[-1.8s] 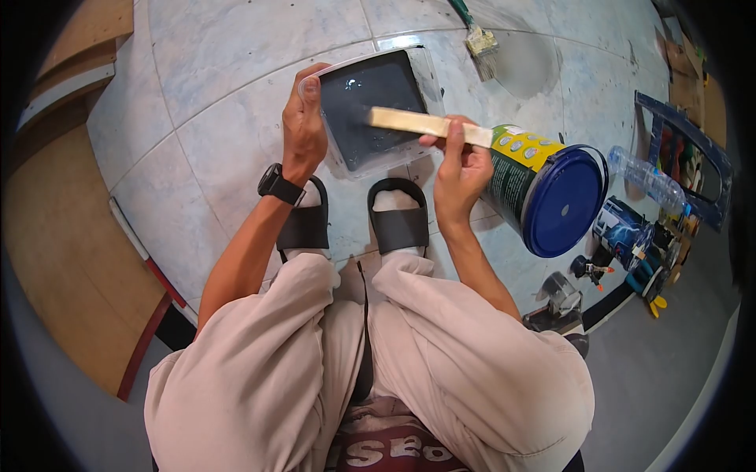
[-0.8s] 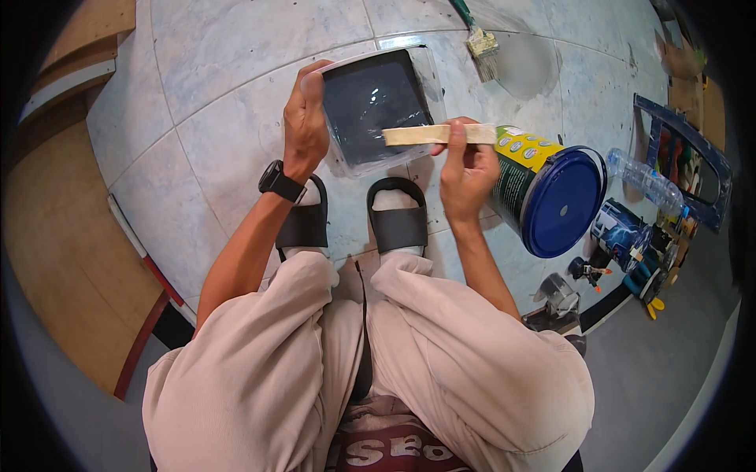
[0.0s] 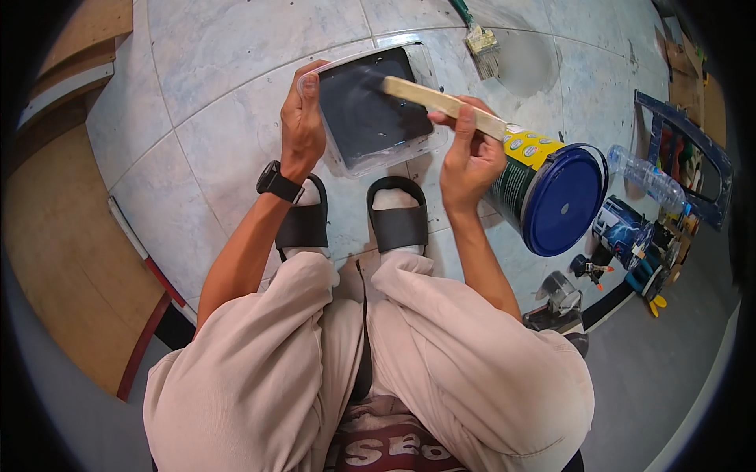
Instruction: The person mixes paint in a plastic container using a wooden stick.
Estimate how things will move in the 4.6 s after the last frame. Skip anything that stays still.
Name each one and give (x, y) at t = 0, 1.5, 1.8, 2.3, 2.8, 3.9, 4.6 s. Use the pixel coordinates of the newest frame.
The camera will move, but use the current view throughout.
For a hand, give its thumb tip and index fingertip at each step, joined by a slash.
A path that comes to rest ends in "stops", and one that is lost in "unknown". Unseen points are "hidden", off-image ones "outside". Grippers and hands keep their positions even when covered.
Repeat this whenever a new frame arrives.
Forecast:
wooden stirring stick: (439, 103) (419, 114) (453, 91) (461, 94) (374, 136) (408, 144) (435, 138)
right hand: (462, 109)/(455, 100) (444, 110)/(438, 109) (461, 95)/(456, 89) (468, 100)/(467, 90) (378, 155)/(369, 129) (420, 158)/(403, 142) (454, 132)/(446, 130)

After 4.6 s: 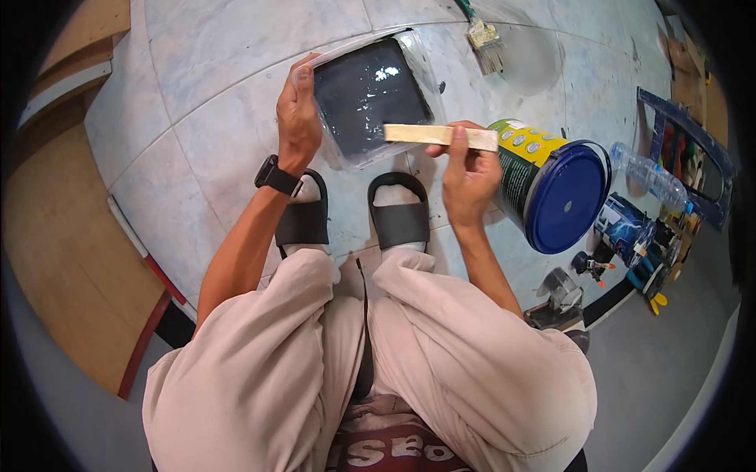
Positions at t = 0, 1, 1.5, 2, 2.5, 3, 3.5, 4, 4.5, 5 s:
wooden stirring stick: (437, 135) (414, 101) (411, 116) (422, 107) (428, 103) (439, 102) (446, 82) (402, 111) (451, 79) (422, 112)
right hand: (456, 128)/(449, 126) (428, 99)/(425, 97) (427, 116)/(423, 114) (447, 105)/(439, 100) (442, 105)/(439, 99) (433, 98)/(436, 89) (437, 89)/(441, 80) (411, 103)/(410, 94) (454, 84)/(456, 78) (436, 106)/(432, 104)

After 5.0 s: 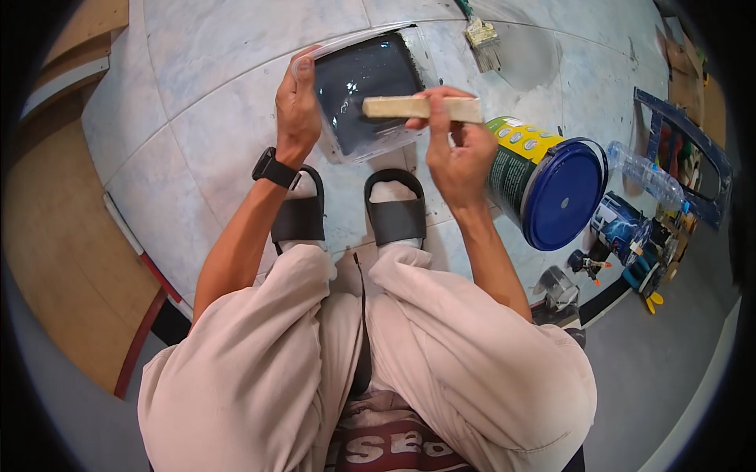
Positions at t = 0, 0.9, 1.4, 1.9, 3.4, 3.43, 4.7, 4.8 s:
wooden stirring stick: (419, 107) (446, 92) (415, 128) (454, 127) (415, 124) (407, 119) (385, 94) (407, 67)
right hand: (434, 101)/(429, 99) (459, 96)/(455, 91) (437, 115)/(428, 117) (454, 123)/(457, 120) (423, 113)/(420, 112) (419, 109)/(415, 109) (384, 94)/(386, 84) (407, 71)/(408, 63)

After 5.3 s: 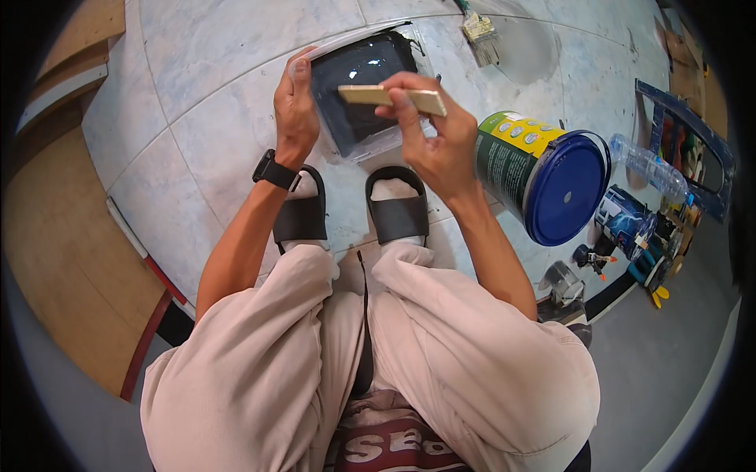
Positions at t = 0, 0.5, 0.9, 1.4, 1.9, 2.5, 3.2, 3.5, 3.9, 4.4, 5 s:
wooden stirring stick: (390, 97) (400, 118) (436, 67) (437, 133) (460, 104) (456, 105) (438, 111) (445, 78) (427, 82) (399, 105) (434, 71)
right hand: (391, 99)/(392, 88) (400, 118)/(401, 107) (431, 70)/(429, 58) (462, 122)/(449, 122) (473, 100)/(468, 96) (460, 101)/(456, 99) (443, 100)/(445, 97) (463, 79)/(452, 75) (441, 82)/(431, 81) (410, 92)/(405, 91) (441, 73)/(436, 70)

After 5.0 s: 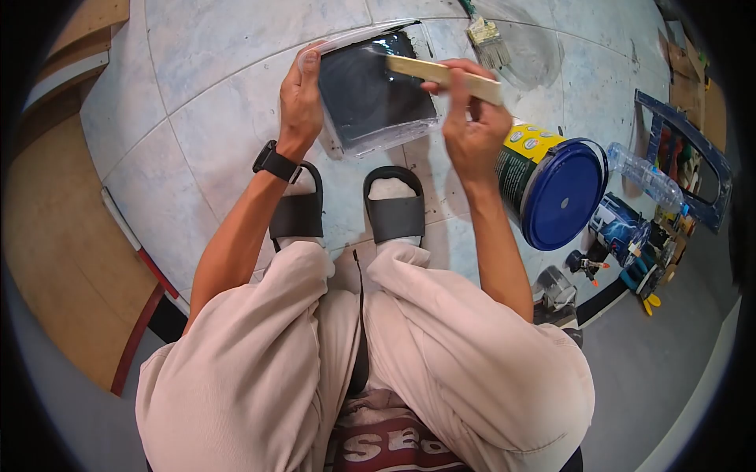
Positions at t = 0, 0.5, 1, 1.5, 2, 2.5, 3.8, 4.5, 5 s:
wooden stirring stick: (441, 73) (413, 103) (458, 83) (413, 97) (426, 89) (372, 113) (468, 122) (455, 105) (452, 90)
right hand: (448, 75)/(442, 72) (425, 89)/(421, 87) (462, 78)/(454, 76) (429, 89)/(424, 82) (420, 93)/(421, 79) (394, 144)/(367, 120) (478, 118)/(470, 116) (461, 100)/(459, 99) (461, 90)/(461, 85)

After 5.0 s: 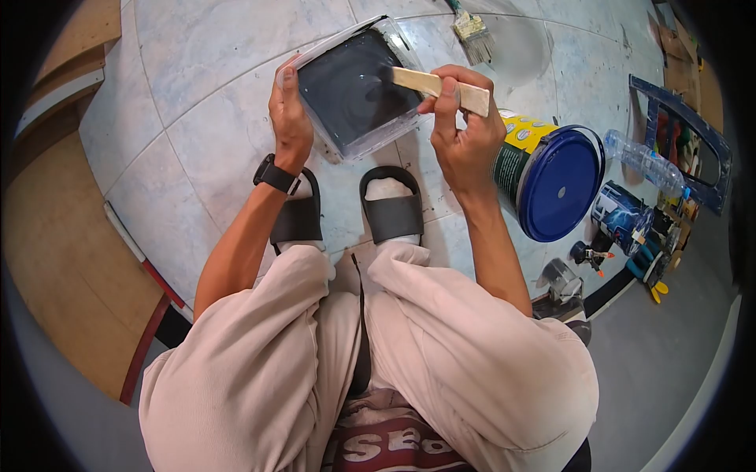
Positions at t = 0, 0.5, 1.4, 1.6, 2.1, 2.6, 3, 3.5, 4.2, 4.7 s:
wooden stirring stick: (436, 86) (372, 143) (437, 105) (413, 76) (431, 87) (425, 106) (394, 93) (430, 80) (397, 85) (426, 56)
left hand: (285, 68)/(304, 53) (285, 67)/(305, 54) (284, 62)/(307, 48) (275, 61)/(305, 46) (272, 63)/(306, 47) (280, 56)/(311, 45) (280, 53)/(313, 44) (282, 56)/(312, 45) (275, 61)/(311, 48) (275, 61)/(307, 47)
right hand: (445, 85)/(445, 80) (351, 141)/(370, 133) (421, 102)/(432, 103) (398, 76)/(410, 66) (419, 95)/(416, 76) (432, 102)/(422, 95) (413, 71)/(397, 77) (440, 64)/(424, 69) (398, 68)/(389, 74) (420, 53)/(417, 49)

